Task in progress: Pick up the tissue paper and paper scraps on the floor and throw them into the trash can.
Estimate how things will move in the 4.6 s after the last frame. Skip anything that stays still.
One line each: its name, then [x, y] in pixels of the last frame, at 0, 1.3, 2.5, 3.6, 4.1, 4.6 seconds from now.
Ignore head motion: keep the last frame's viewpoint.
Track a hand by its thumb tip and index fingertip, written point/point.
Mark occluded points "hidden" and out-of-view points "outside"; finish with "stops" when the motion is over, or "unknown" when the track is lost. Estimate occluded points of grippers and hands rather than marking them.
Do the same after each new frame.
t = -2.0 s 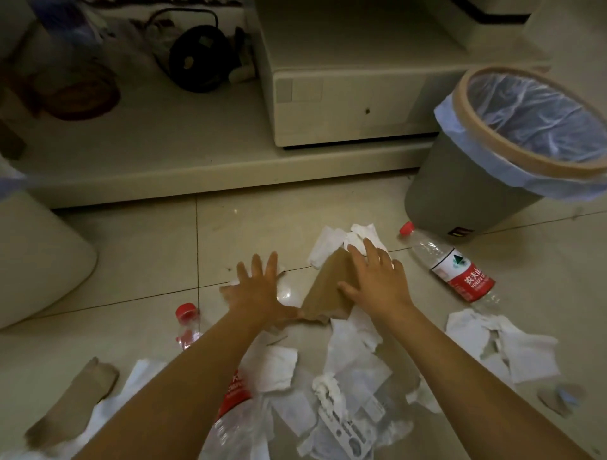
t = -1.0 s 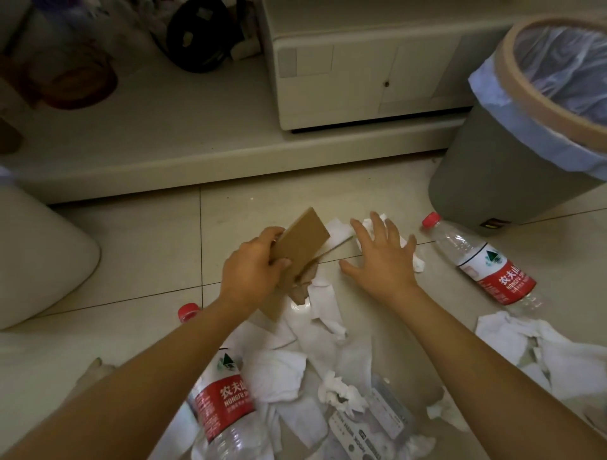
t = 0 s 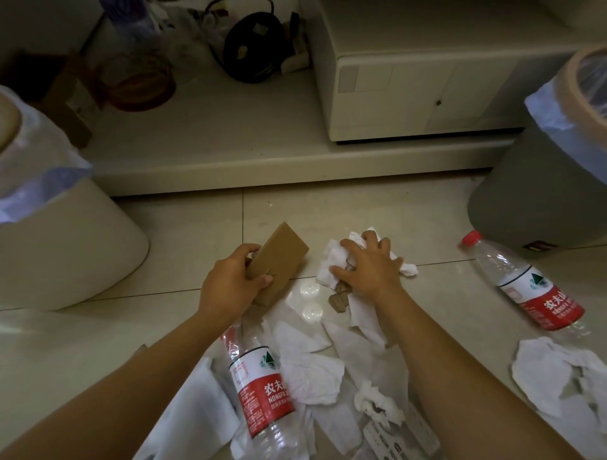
flat brown cardboard piece: [275, 264] outside hidden hidden hidden hidden
small crumpled white tissues: [353, 253] [79, 168] hidden hidden hidden hidden
white tissue wad with brown scrap: [311, 376] [311, 376] [311, 376] [311, 376] [309, 364] [314, 361]
crumpled white tissue bunch: [370, 370] [370, 370] [370, 370] [370, 370] [370, 370] [349, 325]
left hand: [272, 272]/[260, 242] outside outside [288, 362]/[302, 301] [288, 344]/[311, 316] [304, 377]/[316, 339]
right hand: [332, 266]/[342, 242] [151, 205]/[111, 178] outside [332, 431]/[334, 378] [320, 391]/[336, 328] [307, 374]/[328, 314]

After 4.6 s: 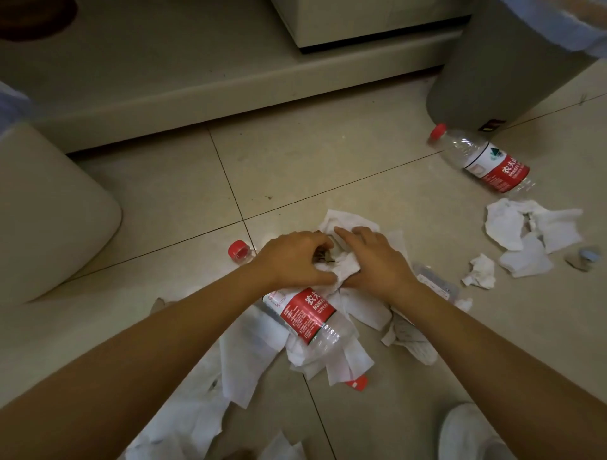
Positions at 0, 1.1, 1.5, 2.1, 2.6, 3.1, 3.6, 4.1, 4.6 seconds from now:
white tissue wad with brown scrap: [337, 266] [279, 208] [182, 167] hidden outside outside hidden hidden hidden
crumpled white tissue bunch: [358, 228] [325, 246] [299, 208] outside outside outside outside hidden hidden
large white tissue sheets: [249, 351] [249, 351] [249, 351] [249, 351] [249, 351] [249, 351] [249, 351] [249, 351] [221, 348]
left hand: [337, 277]/[334, 246] [290, 215]/[285, 192] [208, 182]/[188, 142] outside outside outside [43, 258]/[24, 180] [195, 369]/[203, 289] [208, 380]/[196, 318]
right hand: [333, 278]/[337, 224] [339, 266]/[329, 246] [300, 211]/[293, 184] outside outside outside [114, 233]/[89, 203] [243, 353]/[214, 312] [244, 354]/[205, 324]

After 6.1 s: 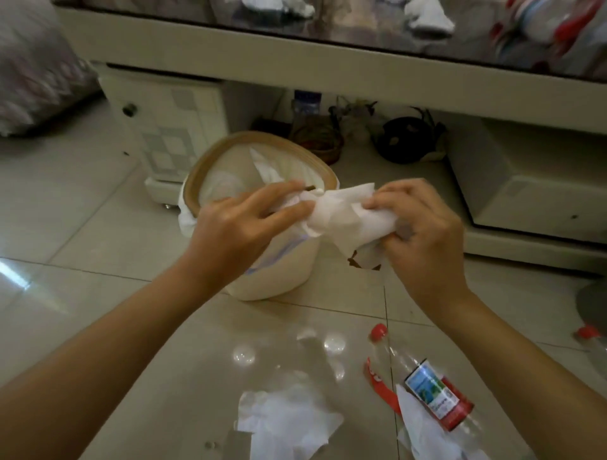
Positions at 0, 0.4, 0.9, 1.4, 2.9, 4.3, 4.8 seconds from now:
large white tissue sheets: [346, 216] [282, 131] [267, 188] [284, 186] stops
loose white tissue bunch: [425, 432] [425, 432] [425, 432] [425, 432] [472, 421] [490, 439] [482, 413]
red plastic strip: [382, 389] [382, 389] [382, 389] [382, 389] [382, 389] outside [489, 422]
left hand: [299, 218]/[304, 204] [238, 150]/[255, 132] [254, 193]/[253, 169] [303, 211]/[302, 185] [434, 434]/[461, 387] [474, 426]/[472, 404] [464, 400]/[462, 378]
right hand: [377, 223]/[373, 203] [302, 126]/[297, 117] [259, 193]/[263, 173] [314, 213]/[314, 187] [469, 425]/[473, 387] outside [559, 459]/[562, 427]

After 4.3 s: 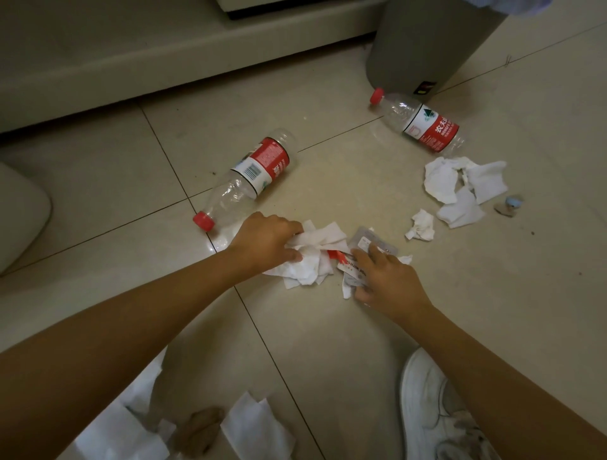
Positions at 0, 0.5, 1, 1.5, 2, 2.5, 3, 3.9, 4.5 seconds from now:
loose white tissue bunch: [305, 256] [281, 243] [184, 208] outside hidden outside hidden hidden hidden
flat packaging with crumpled tissue: [365, 258] [354, 240] [281, 203] outside hidden outside hidden hidden hidden
thin white tissue: hidden hidden [254, 255] [254, 255] [254, 255] [254, 255] [254, 255] [264, 254] [251, 269]
red plastic strip: [337, 256] [308, 238] [223, 282] [223, 282] [223, 282] [223, 282] [223, 282] [223, 282] [208, 302]
left hand: [304, 248]/[300, 229] [279, 235]/[274, 215] [195, 201]/[188, 171] outside unknown
right hand: [360, 291]/[358, 256] [361, 233]/[356, 205] [300, 199]/[307, 150] [7, 92]/outside unknown

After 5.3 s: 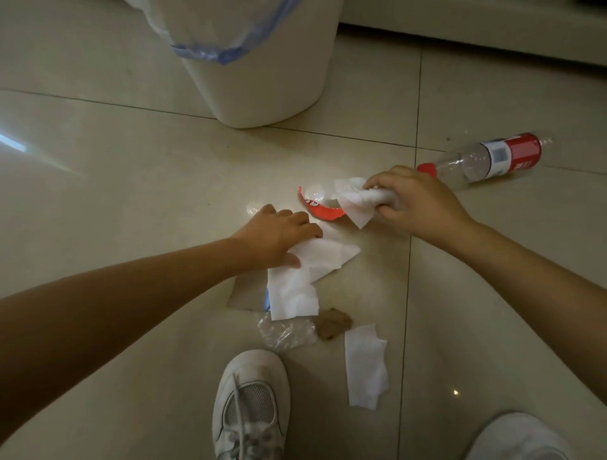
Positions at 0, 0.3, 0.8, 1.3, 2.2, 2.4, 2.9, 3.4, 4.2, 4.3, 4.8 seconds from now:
thin white tissue: [360, 199] [377, 180] [412, 54] outside outside outside outside hidden hidden hidden hidden
red plastic strip: [324, 211] [342, 200] [419, 142] outside outside outside outside outside hidden hidden hidden
wide white tissue sheet: [318, 251] [324, 224] [305, 121] outside outside outside outside hidden hidden hidden hidden
white tissue with gray card: [283, 292] [283, 292] [283, 292] [283, 292] [283, 292] [283, 292] [283, 292] [283, 292] [289, 245] [286, 246] [305, 273]
left hand: [300, 260]/[319, 228] [314, 211]/[325, 197] [307, 96]/[312, 59] outside outside outside outside [317, 203]/[332, 143] [278, 253]/[299, 218] [278, 255]/[295, 219] [306, 263]/[315, 253]
right hand: [381, 205]/[365, 188] [395, 188]/[385, 163] [410, 79]/[427, 29] outside outside outside outside [369, 180]/[357, 139] [339, 269]/[327, 233] [340, 273]/[325, 236] [356, 314]/[345, 270]

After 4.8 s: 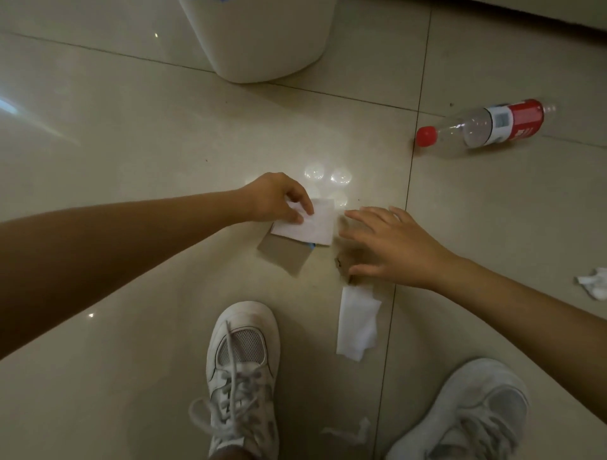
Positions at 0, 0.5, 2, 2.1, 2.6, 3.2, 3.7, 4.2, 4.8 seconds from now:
white tissue with gray card: [300, 230] [281, 258] [301, 220] [301, 221] [304, 203] outside outside outside hidden
folded white tissue: [358, 321] [356, 334] [363, 285] [357, 282] [354, 233] hidden hidden hidden hidden
small crumpled brown paper: [347, 266] [346, 270] [357, 253] [357, 254] hidden hidden outside outside hidden
left hand: [302, 221]/[311, 213] [285, 249]/[295, 240] [304, 207]/[317, 200] [306, 207]/[318, 200] [308, 190]/[323, 183] unknown
right hand: [348, 270]/[339, 230] [357, 329]/[335, 271] [357, 304]/[345, 255] [359, 292]/[348, 260] [384, 254]/[363, 242] outside outside outside outside

